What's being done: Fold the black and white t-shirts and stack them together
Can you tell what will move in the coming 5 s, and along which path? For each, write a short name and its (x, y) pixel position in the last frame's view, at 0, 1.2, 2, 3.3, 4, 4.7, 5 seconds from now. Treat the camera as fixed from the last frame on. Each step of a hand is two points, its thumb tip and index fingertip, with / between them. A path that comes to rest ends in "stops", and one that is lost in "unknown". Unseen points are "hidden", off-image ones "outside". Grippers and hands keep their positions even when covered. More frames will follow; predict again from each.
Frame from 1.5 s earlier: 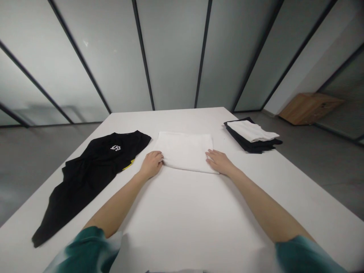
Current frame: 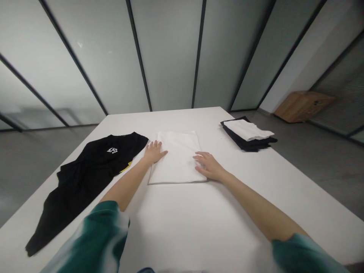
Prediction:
white t-shirt: (177, 156) (180, 149) (182, 158) (180, 165) stops
left hand: (166, 151)/(160, 142) (173, 178)/(170, 160) (155, 161)/(157, 161) (169, 167)/(167, 158) (154, 155)/(152, 150) (154, 156)/(154, 154) (154, 156)/(154, 154)
right hand: (196, 168)/(192, 159) (200, 166)/(195, 160) (210, 157)/(208, 159) (194, 167)/(193, 158) (207, 155)/(207, 154) (197, 159)/(199, 155) (201, 153)/(202, 153)

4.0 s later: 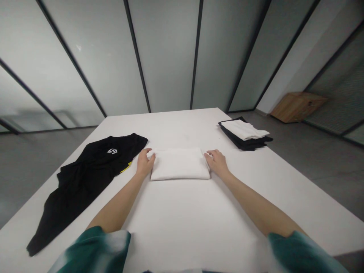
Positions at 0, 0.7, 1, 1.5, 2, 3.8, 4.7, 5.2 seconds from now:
white t-shirt: (180, 164) (179, 163) (179, 164) (176, 166) (219, 141) (249, 129) stops
right hand: (206, 154)/(205, 154) (196, 158)/(197, 154) (199, 152)/(201, 152) (191, 161)/(189, 154) (228, 130)/(230, 130) (259, 134)/(261, 134) (207, 148)/(209, 152) (198, 157)/(199, 149)

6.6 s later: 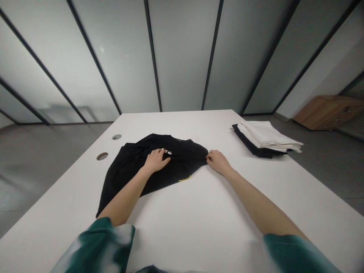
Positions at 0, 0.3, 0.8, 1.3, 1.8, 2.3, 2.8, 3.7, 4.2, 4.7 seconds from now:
black t-shirt with LIFE print: (152, 165) (174, 163) (180, 169) (181, 179) (181, 172) (177, 164) (183, 157) (183, 164) (185, 170) (186, 169)
left hand: (169, 158)/(166, 152) (168, 160)/(162, 153) (172, 183)/(167, 185) (171, 148)/(170, 145) (169, 129)/(167, 122) (172, 151)/(168, 145) (168, 158)/(168, 149) (158, 162)/(164, 158) (170, 154)/(165, 148) (170, 150)/(167, 143)
right hand: (208, 158)/(205, 160) (223, 149)/(227, 142) (217, 155)/(213, 151) (213, 147)/(212, 143) (209, 127)/(212, 120) (186, 165)/(188, 153) (219, 151)/(215, 145) (206, 167)/(207, 156) (207, 157)/(208, 149) (211, 159)/(213, 161)

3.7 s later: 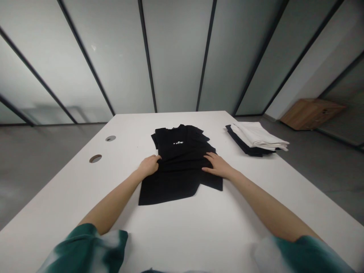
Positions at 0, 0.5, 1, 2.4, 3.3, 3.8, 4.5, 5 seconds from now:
black t-shirt with LIFE print: (180, 165) (182, 171) (183, 171) (181, 168) (181, 168) (182, 172) (181, 172) (181, 164)
left hand: (155, 163)/(161, 160) (166, 156)/(161, 149) (166, 151)/(163, 144) (170, 154)/(166, 146) (170, 160)/(171, 161) (168, 156)/(169, 157) (159, 137)/(158, 136) (169, 150)/(165, 143)
right hand: (202, 168)/(203, 157) (203, 157)/(203, 150) (207, 160)/(209, 162) (193, 156)/(193, 150) (201, 159)/(200, 159) (210, 150)/(208, 153) (202, 136)/(201, 136) (201, 149)/(202, 142)

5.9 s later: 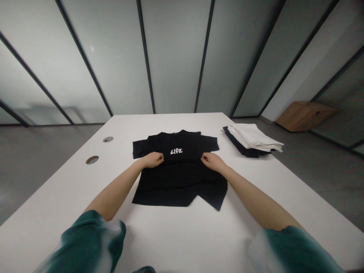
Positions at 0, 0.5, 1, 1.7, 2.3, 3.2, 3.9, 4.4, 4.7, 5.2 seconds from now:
left hand: (162, 161)/(162, 163) (163, 154)/(162, 155) (163, 154)/(162, 155) (163, 154)/(163, 155) (163, 155)/(163, 155) (162, 154)/(162, 155) (141, 151)/(136, 151) (134, 151)/(131, 150) (133, 145)/(131, 145) (159, 132)/(160, 131)
right hand: (202, 159)/(202, 162) (214, 141)/(218, 145) (214, 137)/(218, 135) (193, 137)/(190, 136) (186, 151)/(189, 144) (210, 147)/(209, 148) (209, 148)/(208, 150) stops

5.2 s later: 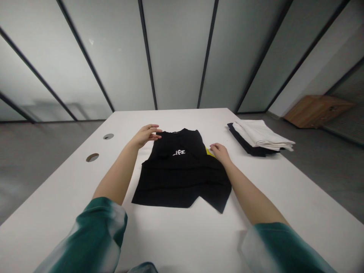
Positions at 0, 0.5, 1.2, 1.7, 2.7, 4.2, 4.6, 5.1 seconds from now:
black t-shirt with LIFE print: (181, 168) (181, 169) (181, 170) (181, 168) (181, 168) (180, 158) (181, 159) (182, 170)
left hand: (159, 130)/(160, 128) (161, 162)/(160, 162) (161, 137)/(160, 135) (157, 137)/(152, 134) (153, 139)/(154, 138) (153, 176)/(153, 169) (146, 174)/(142, 170) (128, 200)/(130, 197)
right hand: (211, 146)/(209, 148) (210, 147)/(208, 149) (200, 141)/(200, 142) (200, 140)/(204, 135) (201, 140)/(200, 141) (215, 172)/(212, 163) (226, 176)/(224, 172) (239, 194)/(235, 195)

